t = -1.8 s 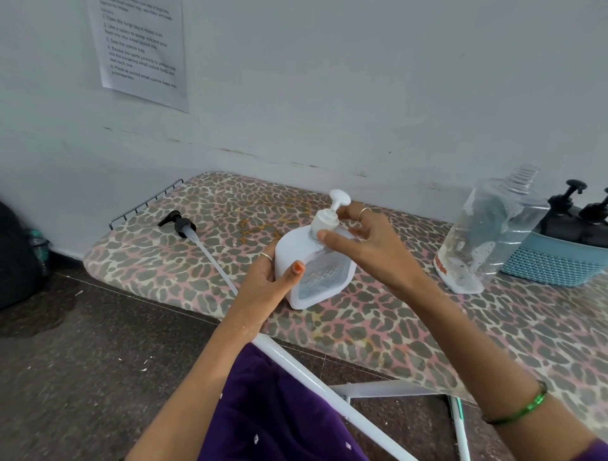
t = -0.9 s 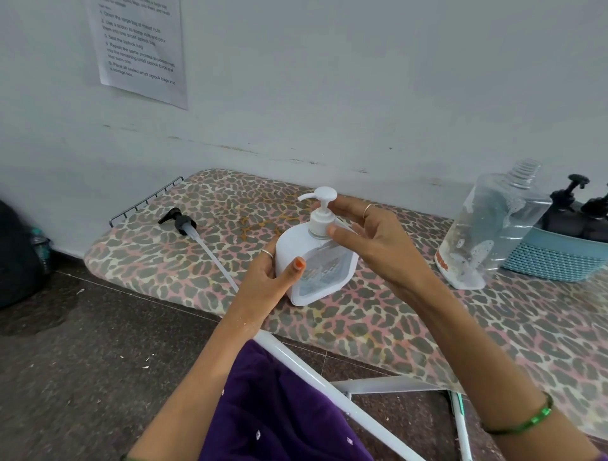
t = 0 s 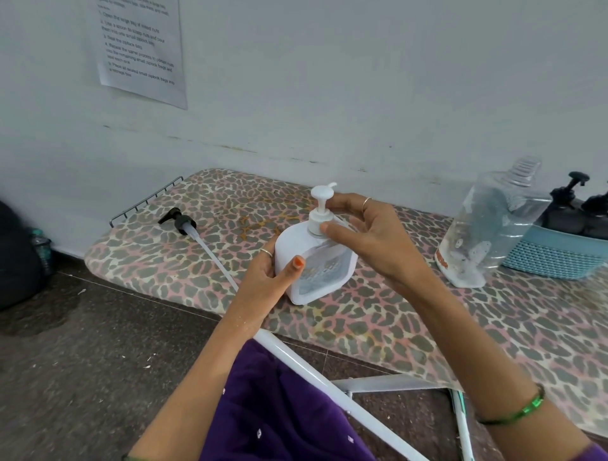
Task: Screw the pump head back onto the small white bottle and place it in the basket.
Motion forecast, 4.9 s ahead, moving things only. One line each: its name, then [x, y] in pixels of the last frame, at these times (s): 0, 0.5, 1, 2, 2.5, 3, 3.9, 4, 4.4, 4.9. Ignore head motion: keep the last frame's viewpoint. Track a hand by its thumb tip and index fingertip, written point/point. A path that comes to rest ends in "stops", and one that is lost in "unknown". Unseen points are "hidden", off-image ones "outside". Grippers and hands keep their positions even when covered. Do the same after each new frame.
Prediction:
small white bottle: [315, 262] [316, 263] [316, 263] [315, 261] [315, 261] [313, 263] [316, 262] [321, 262] [368, 218] outside
white pump head: [322, 206] [323, 207] [324, 206] [323, 206] [323, 206] [321, 212] [325, 209] [335, 213] [384, 161] outside
left hand: [313, 258]/[310, 235] [312, 257]/[306, 236] [314, 256]/[309, 235] [313, 257]/[310, 235] [311, 256]/[310, 235] [319, 263]/[306, 238] [320, 267]/[304, 237] [330, 273]/[308, 243] [326, 276]/[308, 249] [358, 266]/[328, 268]
right hand: [320, 226]/[316, 206] [319, 223]/[322, 205] [309, 225]/[330, 216] [313, 225]/[329, 210] [310, 225]/[318, 211] [314, 236]/[304, 209] [316, 261]/[313, 218] [329, 259]/[324, 218] [359, 212]/[378, 184] outside

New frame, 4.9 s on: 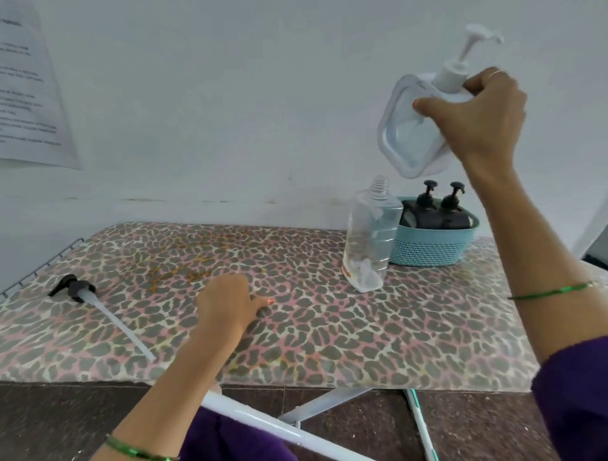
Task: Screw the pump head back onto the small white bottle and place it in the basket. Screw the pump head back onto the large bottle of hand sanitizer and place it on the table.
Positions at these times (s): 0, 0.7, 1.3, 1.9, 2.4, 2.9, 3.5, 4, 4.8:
small white bottle: [423, 124] [406, 199] [397, 214] hidden hidden hidden [401, 218] stops
white pump head: [463, 55] [406, 161] [399, 187] hidden hidden hidden [399, 190] stops
black pump head with long tube: [80, 290] [80, 290] [80, 290] [80, 290] [80, 290] [95, 289] [258, 125] [604, 26] [517, 50]
left hand: [269, 293]/[239, 303] [271, 295]/[244, 293] [272, 293]/[245, 298] [219, 277]/[199, 279] [77, 323]/[74, 324] [104, 346]/[96, 350] [103, 330]/[92, 331] [358, 261]/[323, 212] [396, 245]/[356, 191]
right hand: [422, 98]/[456, 94] [389, 177]/[419, 175] [412, 209]/[414, 210] [401, 150]/[402, 133] [130, 269]/[143, 260] [97, 296]/[81, 288] [248, 142]/[251, 106] [575, 30]/outside [497, 51]/[539, 30]

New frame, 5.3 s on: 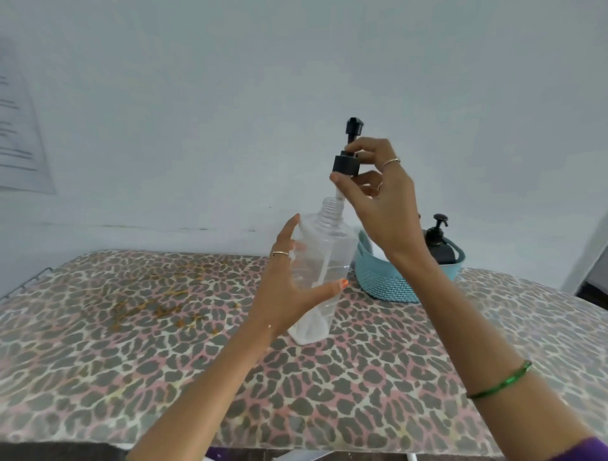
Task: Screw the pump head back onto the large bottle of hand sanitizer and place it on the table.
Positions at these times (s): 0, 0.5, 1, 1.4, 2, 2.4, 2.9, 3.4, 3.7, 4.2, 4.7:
black pump head with long tube: [347, 163] [274, 212] [269, 223] [274, 228] [278, 233] [273, 232] [275, 236] [273, 232] [282, 234] [275, 236] [273, 237]
large clear sanitizer bottle: [320, 274] [277, 301] [278, 305] [280, 307] stops
left hand: [345, 280]/[300, 212] [293, 308]/[241, 238] [288, 322]/[239, 257] [289, 332]/[243, 270] [285, 334]/[245, 271] [285, 337]/[243, 271] stops
right hand: [334, 171]/[349, 149] [282, 216]/[270, 202] [275, 230]/[263, 211] [275, 235]/[266, 216] [263, 239]/[271, 223] [281, 231]/[267, 222] [267, 234]/[261, 220] [267, 230]/[263, 213] [254, 232]/[280, 224] [264, 241]/[266, 223] [273, 241]/[269, 211]

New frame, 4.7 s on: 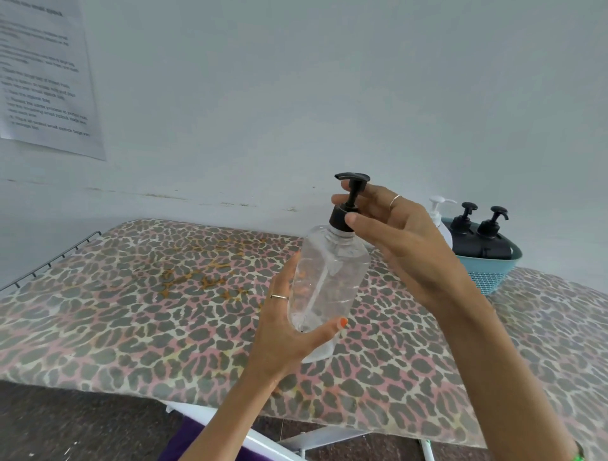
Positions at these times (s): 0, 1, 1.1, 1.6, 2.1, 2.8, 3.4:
black pump head with long tube: [344, 215] [334, 213] [332, 213] [335, 214] [331, 216] [328, 213] [340, 212]
right hand: [345, 219]/[340, 188] [311, 224]/[333, 202] [311, 224]/[321, 198] [313, 225]/[328, 205] [330, 233]/[320, 202] [322, 229]/[318, 202] [301, 275]/[345, 244]

